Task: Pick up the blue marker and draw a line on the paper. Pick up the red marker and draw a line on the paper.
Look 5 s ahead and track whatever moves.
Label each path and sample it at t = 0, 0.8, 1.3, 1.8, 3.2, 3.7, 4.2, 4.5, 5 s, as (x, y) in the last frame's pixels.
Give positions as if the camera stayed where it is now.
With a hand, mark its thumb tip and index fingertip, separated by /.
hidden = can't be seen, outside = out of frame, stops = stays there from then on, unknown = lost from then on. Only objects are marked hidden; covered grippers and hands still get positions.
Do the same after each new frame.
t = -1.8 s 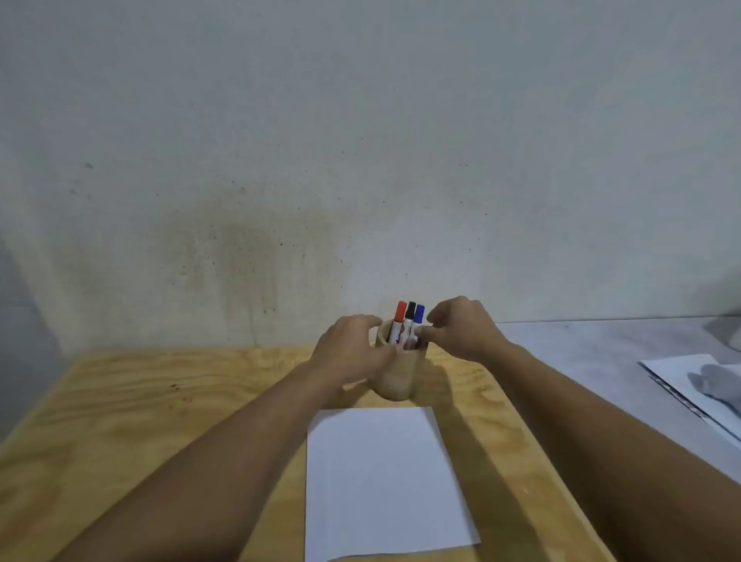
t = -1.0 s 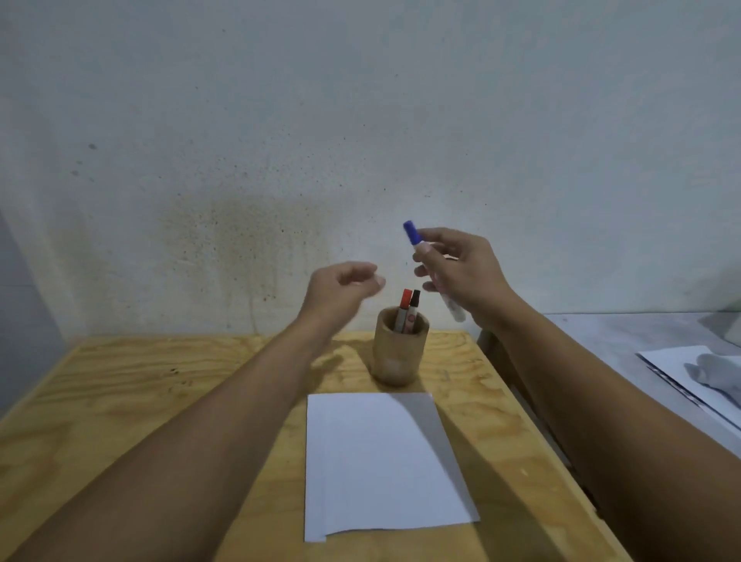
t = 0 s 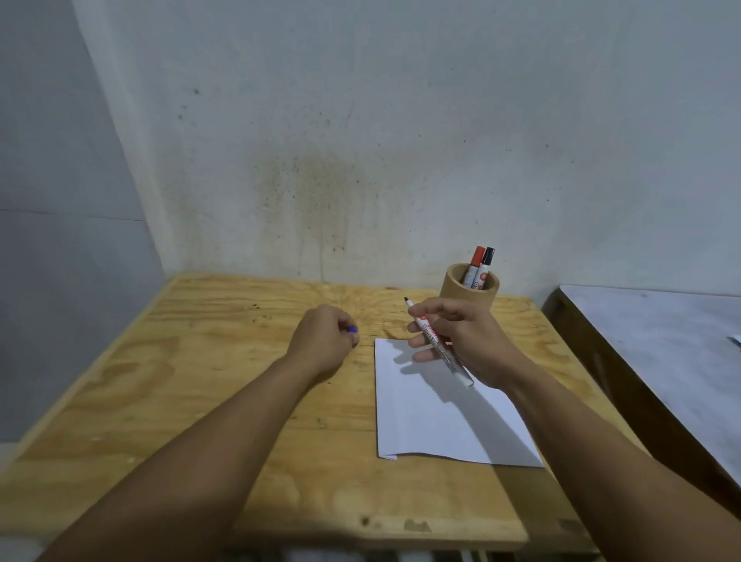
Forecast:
blue marker: (438, 342) (424, 309) (425, 321) (425, 322) (470, 298) (506, 243) (492, 267) (491, 271) (491, 276)
red marker: (472, 269) (472, 269) (472, 269) (472, 269) (472, 269) (472, 269) (472, 269) (470, 266) (519, 208)
blue marker cap: (352, 330) (356, 332) (356, 332) (356, 332) (416, 307) hidden hidden hidden (499, 265)
red marker cap: (477, 256) (477, 256) (477, 256) (477, 256) (477, 256) (477, 256) (477, 256) (474, 251) (487, 167)
left hand: (357, 335)/(360, 335) (396, 385)/(378, 362) (393, 381)/(380, 353) (395, 381)/(380, 354) (407, 310)/(410, 309) (461, 300)/(459, 267) (444, 310)/(458, 278) (445, 310)/(457, 273) (447, 280)/(440, 244)
right hand: (433, 321)/(413, 320) (393, 330)/(396, 331) (396, 337)/(397, 336) (395, 342)/(395, 343) (438, 297)/(438, 305) (524, 244)/(521, 256) (476, 269)/(485, 259) (463, 263)/(470, 260) (491, 181)/(484, 167)

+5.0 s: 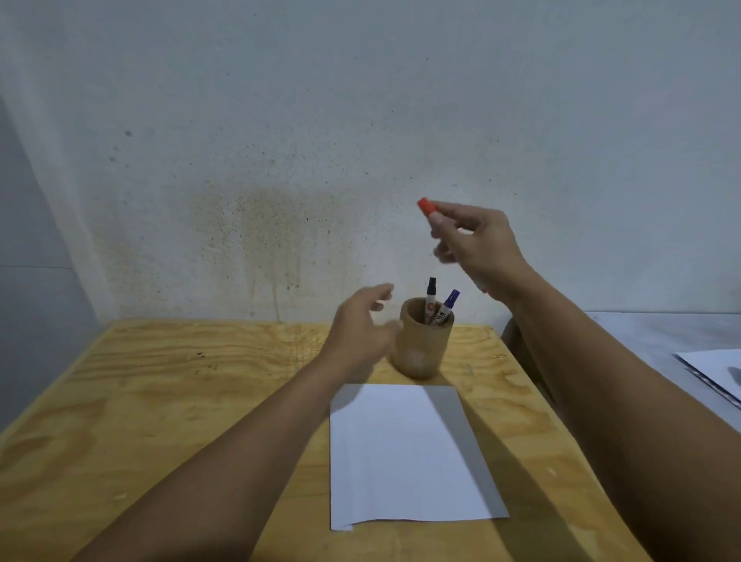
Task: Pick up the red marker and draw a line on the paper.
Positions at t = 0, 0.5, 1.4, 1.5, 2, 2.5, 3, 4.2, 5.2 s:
red marker: (459, 248) (403, 352) (388, 337) (382, 335) (379, 365) (378, 366) (383, 364) (430, 313) (431, 299)
red marker cap: (426, 207) (364, 329) (298, 376) (298, 376) (298, 376) (298, 376) (298, 376) (381, 333) (465, 278)
left hand: (398, 319)/(390, 281) (357, 324)/(362, 318) (314, 380)/(293, 340) (316, 383)/(307, 359) (343, 420)/(335, 398) (344, 419)/(334, 395) (343, 421)/(333, 397) (376, 337)/(377, 334) (399, 308)/(406, 296)
right hand: (432, 220)/(426, 205) (376, 330)/(393, 327) (360, 356)/(352, 346) (354, 353)/(351, 356) (348, 382)/(355, 379) (346, 383)/(354, 382) (350, 382)/(355, 381) (405, 311)/(402, 330) (458, 287)/(445, 295)

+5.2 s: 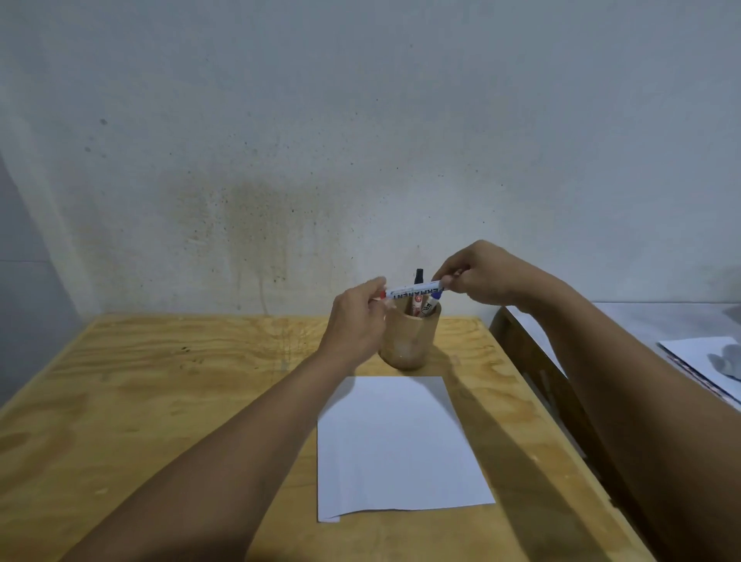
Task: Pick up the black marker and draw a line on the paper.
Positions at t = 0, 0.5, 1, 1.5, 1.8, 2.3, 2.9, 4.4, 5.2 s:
red marker: (417, 290) (450, 262) (440, 278) (430, 292) (425, 300) stops
black marker: (418, 298) (418, 298) (419, 294) (418, 280) (448, 224) (400, 257) (427, 273) (372, 357) (372, 358)
red marker cap: (451, 267) (489, 242) (465, 261) (445, 277) (434, 286) stops
black marker cap: (419, 276) (419, 276) (421, 277) (456, 231) (484, 195) (440, 295) (379, 299) (292, 373) (292, 373)
left hand: (386, 300)/(394, 287) (401, 302)/(404, 288) (393, 325)/(403, 300) (393, 329)/(402, 301) (402, 333)/(410, 293) (409, 259)/(413, 261) (382, 309)/(381, 296) (332, 415)/(323, 398) (337, 413)/(323, 395)
right hand: (445, 277)/(432, 286) (460, 258)/(476, 234) (419, 291)/(422, 272) (415, 257)/(424, 248) (464, 200)/(474, 199) (434, 275)/(433, 282) (430, 250)/(423, 267) (337, 372)/(344, 371) (337, 375)/(343, 374)

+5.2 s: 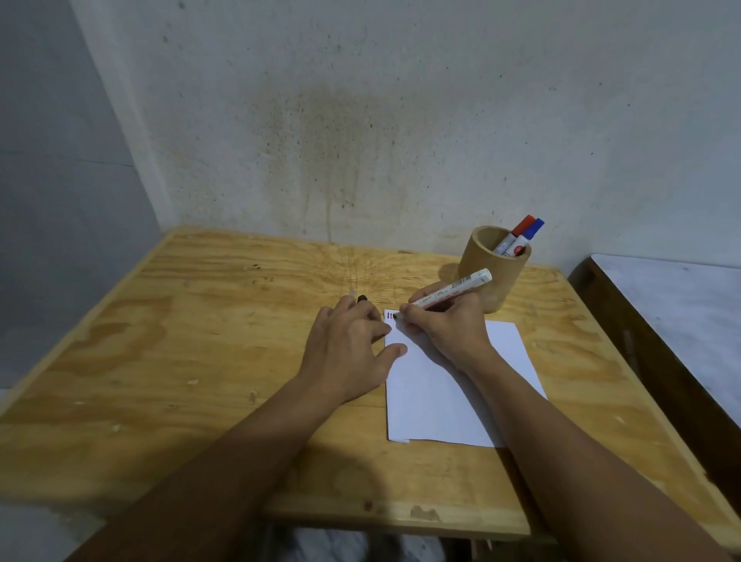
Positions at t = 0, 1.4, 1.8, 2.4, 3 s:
black marker: (447, 293) (507, 245) (526, 234) (553, 183) (533, 231)
black marker cap: (361, 299) (430, 263) (458, 256) hidden hidden
left hand: (406, 343)/(390, 325) (420, 272)/(423, 264) (448, 267)/(451, 258) (483, 275)/(490, 232) (474, 282)/(487, 246)
right hand: (406, 307)/(413, 306) (471, 246)/(476, 256) (485, 241)/(489, 248) (584, 187)/(579, 191) (529, 226)/(538, 221)

